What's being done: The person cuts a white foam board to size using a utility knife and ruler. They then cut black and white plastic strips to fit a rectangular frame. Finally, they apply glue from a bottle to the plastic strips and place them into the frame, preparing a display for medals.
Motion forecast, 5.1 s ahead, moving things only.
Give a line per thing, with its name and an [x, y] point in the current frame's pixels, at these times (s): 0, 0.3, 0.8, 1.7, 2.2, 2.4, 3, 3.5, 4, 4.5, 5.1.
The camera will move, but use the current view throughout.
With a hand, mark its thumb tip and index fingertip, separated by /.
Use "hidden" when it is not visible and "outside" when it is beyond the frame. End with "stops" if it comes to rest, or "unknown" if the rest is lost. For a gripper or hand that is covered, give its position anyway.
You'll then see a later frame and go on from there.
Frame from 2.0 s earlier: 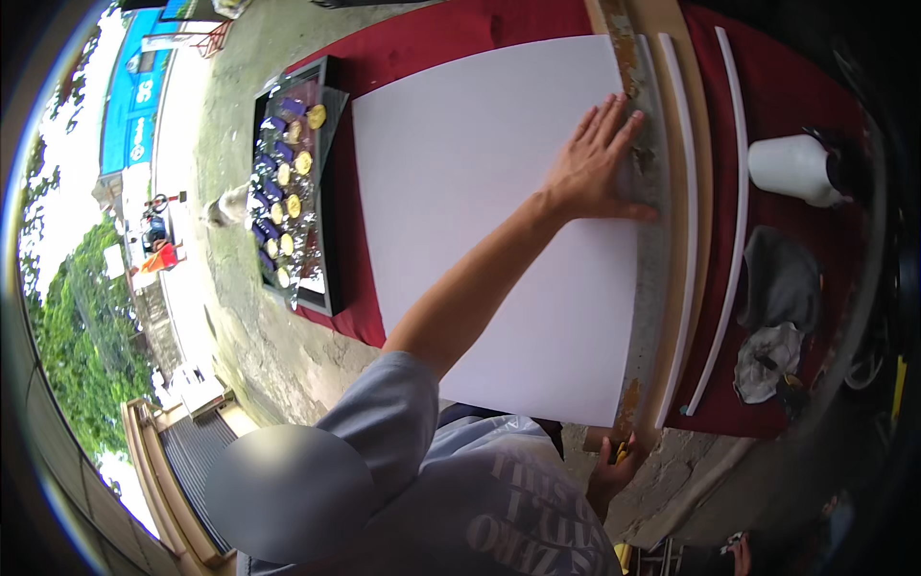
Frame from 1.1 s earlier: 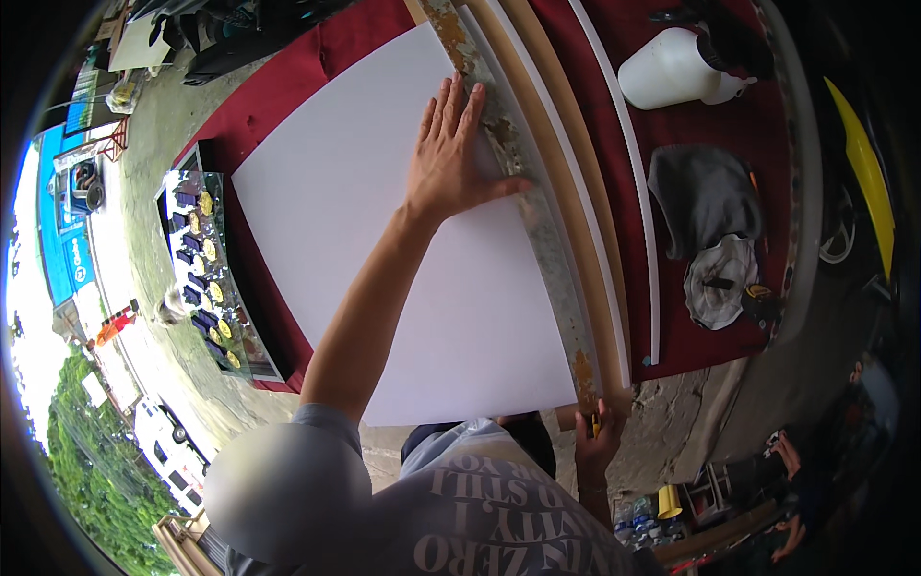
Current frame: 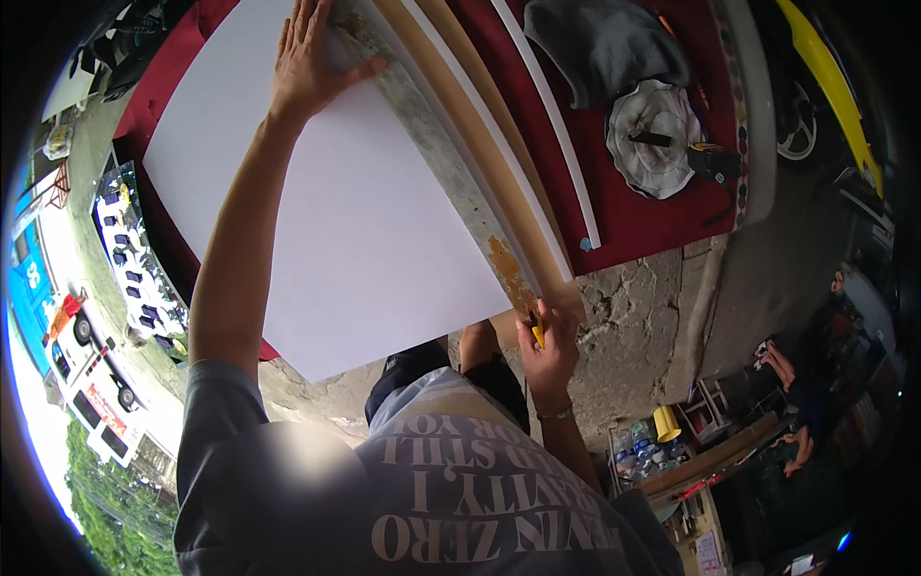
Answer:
long rusty metal ruler: [429, 144] [427, 146] [426, 144] [426, 147] [421, 128] [421, 128] [418, 118] [431, 144] [433, 148] [435, 147] [430, 125]

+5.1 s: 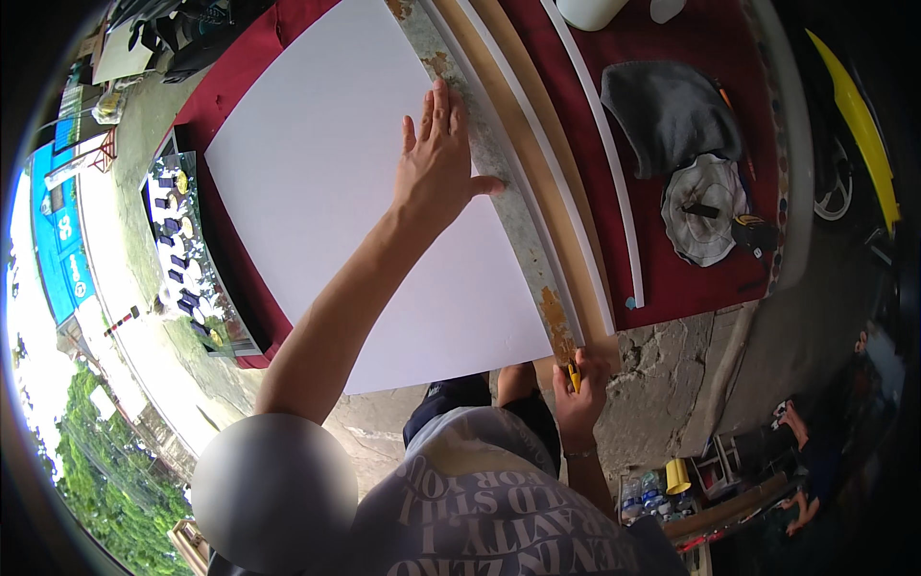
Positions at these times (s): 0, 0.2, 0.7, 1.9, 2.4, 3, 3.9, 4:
long rusty metal ruler: [497, 170] [491, 171] [491, 170] [413, 99] [438, 129] [486, 178] [518, 203] [518, 204]
yellow utility knife: [574, 376] [574, 376] [569, 188] outside [435, 8] [520, 175] [591, 372] [591, 373]
left hand: [497, 188]/[452, 93] [494, 187]/[450, 93] [495, 185]/[455, 95] [514, 187]/[469, 98] [516, 189]/[472, 98] [511, 170]/[468, 83] [508, 166]/[460, 76] [507, 166]/[460, 75]
right hand: [559, 368]/[580, 350] [558, 369]/[579, 351] [558, 209]/[582, 165] outside [446, 16]/[451, 10] [522, 176]/[531, 161] [588, 371]/[598, 346] [589, 373]/[599, 348]

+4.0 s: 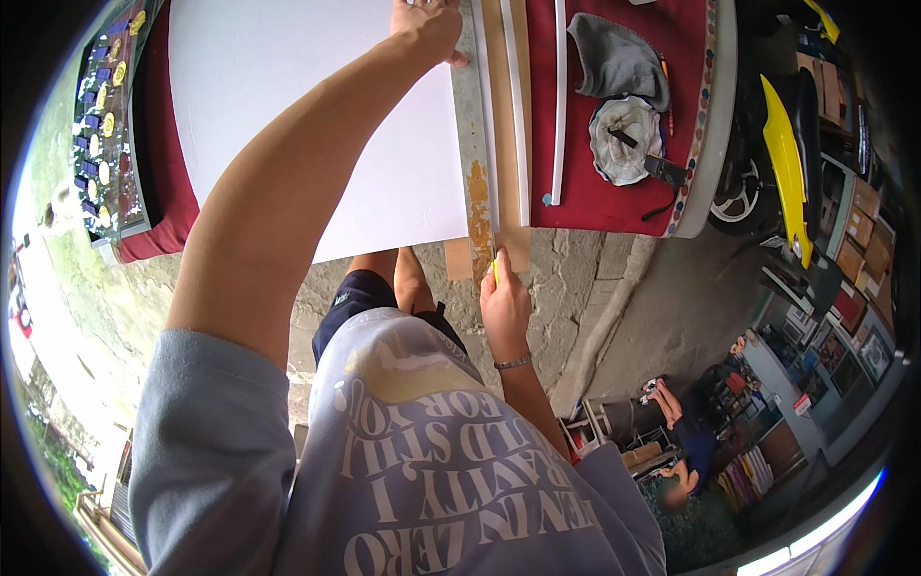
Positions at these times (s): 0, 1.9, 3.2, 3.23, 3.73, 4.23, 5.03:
white foam board: [324, 94] [308, 73] [324, 185] [322, 193] [252, 256] [347, 133] [710, 394]
long rusty metal ruler: [468, 86] [442, 41] [499, 42] [496, 41] [459, 72] stops
yellow utility knife: [497, 269] [576, 154] stops
left hand: [458, 64]/outside [292, 260]/[287, 259] [326, 357]/[330, 343] [328, 362]/[331, 349] [305, 419]/[307, 411] outside [504, 459]/[507, 439]
right hand: [492, 272]/[504, 248] [479, 264]/[511, 256] [509, 251]/[530, 251] [506, 247]/[528, 248] [374, 420]/[370, 389] [387, 457]/[402, 424] [644, 468]/[651, 445]

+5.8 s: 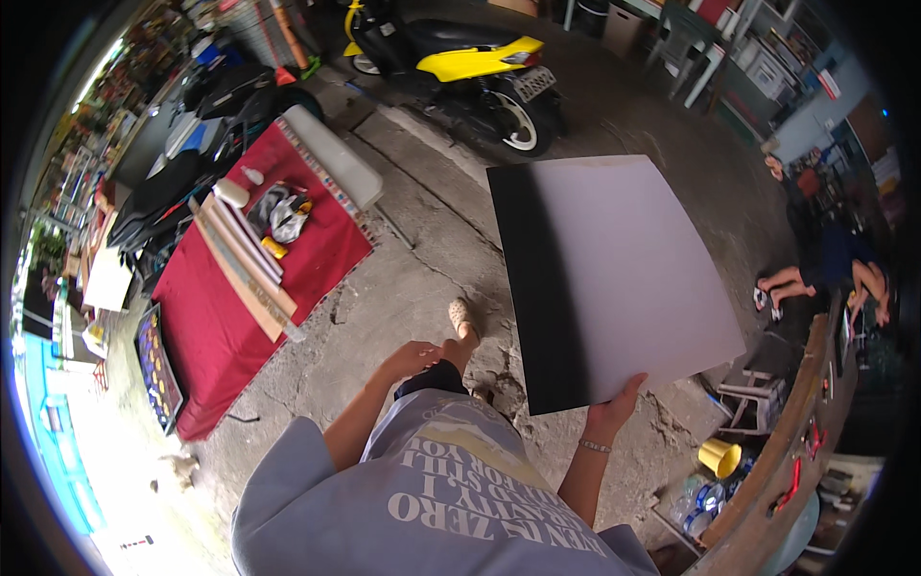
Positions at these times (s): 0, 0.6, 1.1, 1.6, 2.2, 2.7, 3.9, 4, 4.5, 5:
white foam board: [612, 281] [580, 95] [490, 34] [481, 35] [480, 33] [475, 31] [467, 25] stops
long rusty metal ruler: [242, 276] [242, 276] [242, 276] [242, 276] [242, 276] [242, 276] [242, 276] [242, 276] [242, 276] [230, 251]
left hand: [440, 353]/[440, 359] [427, 280]/[428, 288] [418, 317]/[424, 326] [460, 264]/[463, 273] [454, 237]/[452, 242] [474, 252]/[472, 257] [462, 387]/[468, 383] [462, 397]/[467, 393] [446, 420]/[452, 416] [361, 456]/[370, 455]
right hand: [646, 374]/[634, 357] [654, 184]/[636, 178] [540, 48]/[528, 53] [524, 45]/[524, 52] [519, 46]/[519, 58] [523, 47]/[520, 60] [341, 285]/[346, 283] [332, 315]/[336, 310] [297, 346]/[308, 349] [276, 312]/[285, 298]

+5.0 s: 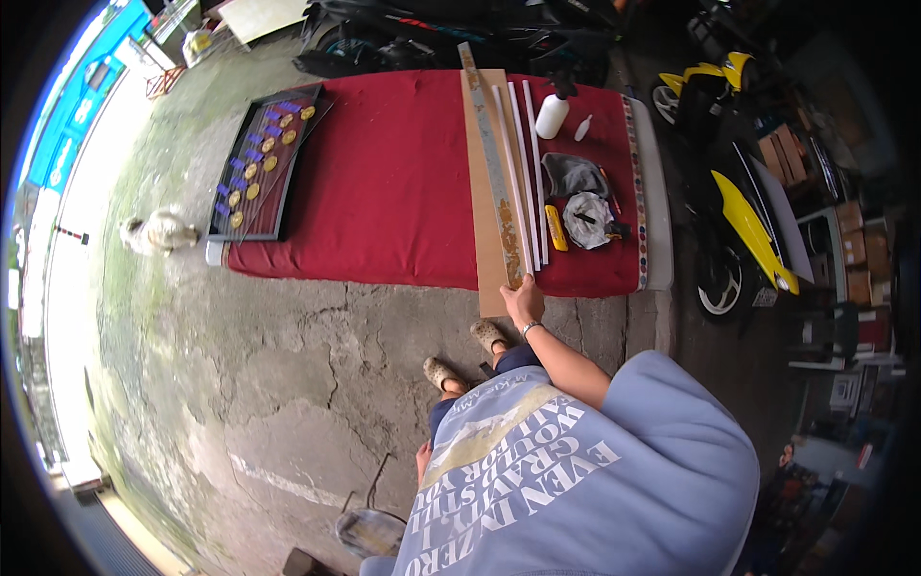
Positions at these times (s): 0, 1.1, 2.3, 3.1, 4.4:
long rusty metal ruler: [494, 161] [657, 198] [632, 173] stops
left hand: [426, 435]/[429, 436] [415, 391]/[413, 396] [297, 370]/[303, 377] [212, 284]/[213, 283] [253, 155]/[255, 151]
right hand: [506, 286]/[524, 281] [634, 322]/[642, 327] [508, 296]/[511, 298] [299, 206]/[304, 206] [294, 198]/[297, 197]

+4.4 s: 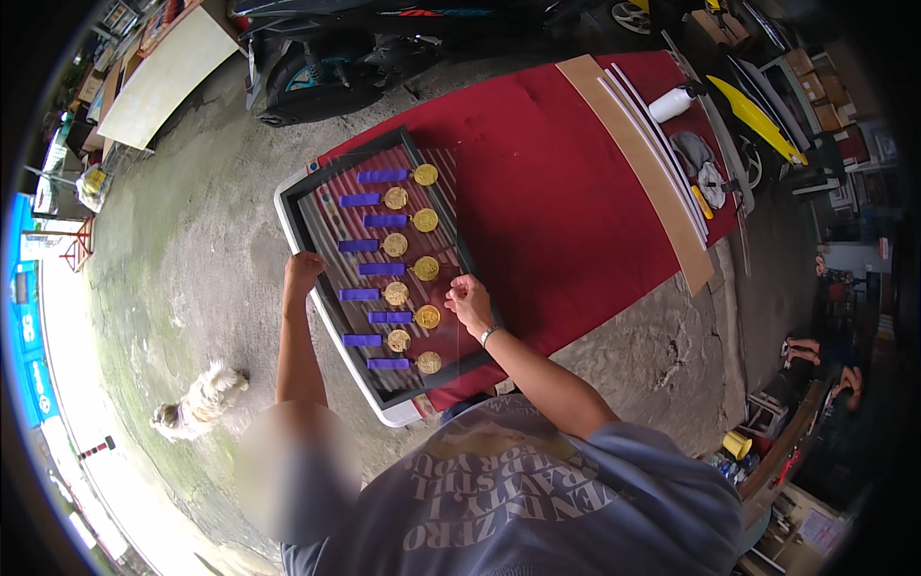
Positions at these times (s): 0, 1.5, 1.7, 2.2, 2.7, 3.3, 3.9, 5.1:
clear sheet with gold medals on blue ribbons: [391, 269] [549, 199] [565, 193] [565, 193] [565, 193] [559, 195] [562, 199] [615, 180]
left hand: [323, 264]/[318, 258] [495, 221]/[484, 226] [484, 210]/[463, 219] [336, 323]/[318, 330] [336, 324]/[320, 323] [522, 230]/[506, 229] [500, 243]/[492, 244] [414, 265]/[406, 268]
right hand: [451, 288]/[452, 284] [598, 194]/[600, 190] [607, 181]/[617, 169] [497, 291]/[499, 273] [493, 276]/[501, 268] [614, 192]/[617, 196] [609, 209]/[610, 202] [593, 209]/[592, 206]

